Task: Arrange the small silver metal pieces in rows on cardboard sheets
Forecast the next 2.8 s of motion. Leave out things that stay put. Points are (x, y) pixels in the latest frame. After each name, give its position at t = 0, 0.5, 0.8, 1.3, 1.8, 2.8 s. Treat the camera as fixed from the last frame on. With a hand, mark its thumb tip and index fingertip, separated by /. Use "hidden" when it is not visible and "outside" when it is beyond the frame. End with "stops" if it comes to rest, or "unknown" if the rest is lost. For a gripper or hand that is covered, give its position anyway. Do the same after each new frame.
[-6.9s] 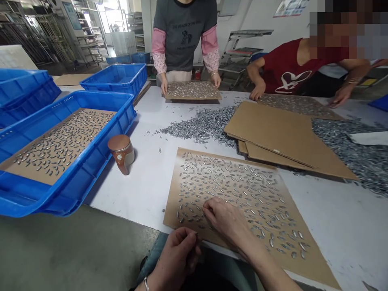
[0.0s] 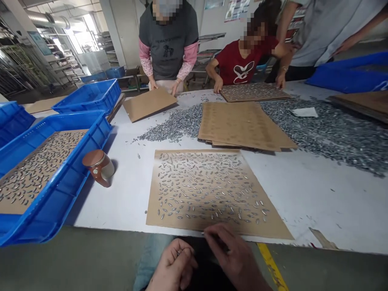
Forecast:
left hand: (190, 246)/(191, 256) (193, 247)/(196, 255) (193, 247)/(196, 256) (182, 239)/(194, 247) (174, 238)/(176, 250) unknown
right hand: (208, 234)/(206, 236) (211, 219)/(210, 221) (212, 219)/(212, 222) (192, 260)/(185, 265) (182, 240)/(180, 245) (184, 231)/(182, 229)

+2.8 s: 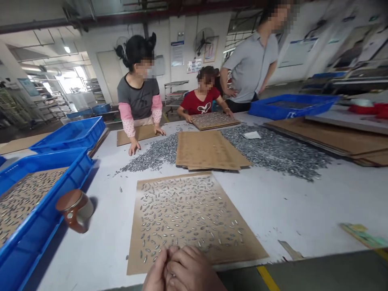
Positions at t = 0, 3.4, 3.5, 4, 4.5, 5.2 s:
cardboard sheet covered with rows of silver pieces: (185, 217) (187, 223) (178, 213) (103, 179) (22, 195) (11, 221)

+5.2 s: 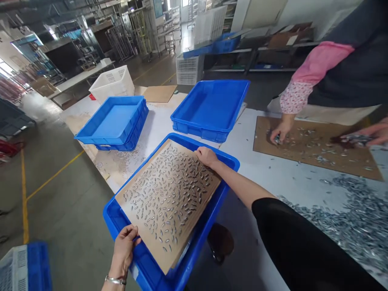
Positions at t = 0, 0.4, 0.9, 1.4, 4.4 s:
left hand: (140, 227)/(136, 229) (142, 230)/(142, 228) (147, 230)/(146, 230) (151, 227)/(147, 232) unknown
right hand: (196, 152)/(196, 155) (194, 155)/(194, 158) (193, 158)/(193, 160) (192, 159)/(192, 162) unknown

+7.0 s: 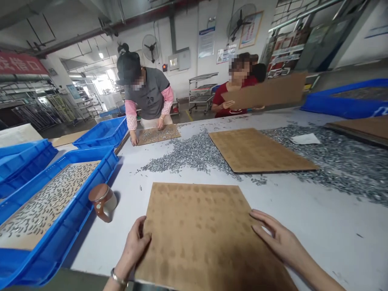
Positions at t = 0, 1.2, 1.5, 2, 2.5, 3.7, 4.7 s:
handful of small silver metal pieces: hidden hidden (193, 154) (192, 173) (175, 211) (191, 216) (189, 217)
right hand: (254, 224)/(249, 216) (184, 158)/(186, 155) (188, 153)/(189, 151) (186, 164)/(187, 166) (169, 202)/(169, 197) (176, 232)/(165, 223) (209, 207)/(200, 197)

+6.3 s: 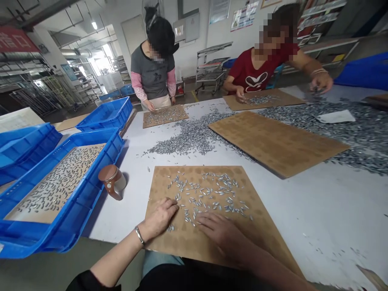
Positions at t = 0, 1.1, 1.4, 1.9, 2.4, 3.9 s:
left hand: (177, 212)/(184, 209) (168, 216)/(171, 214) (163, 229)/(166, 231) (169, 202)/(174, 201) (176, 186)/(181, 186) (165, 171)/(167, 171)
right hand: (211, 229)/(194, 224) (219, 216)/(209, 215) (179, 229)/(171, 227) (189, 214)/(179, 208) (219, 214)/(211, 217) (194, 139)/(192, 141)

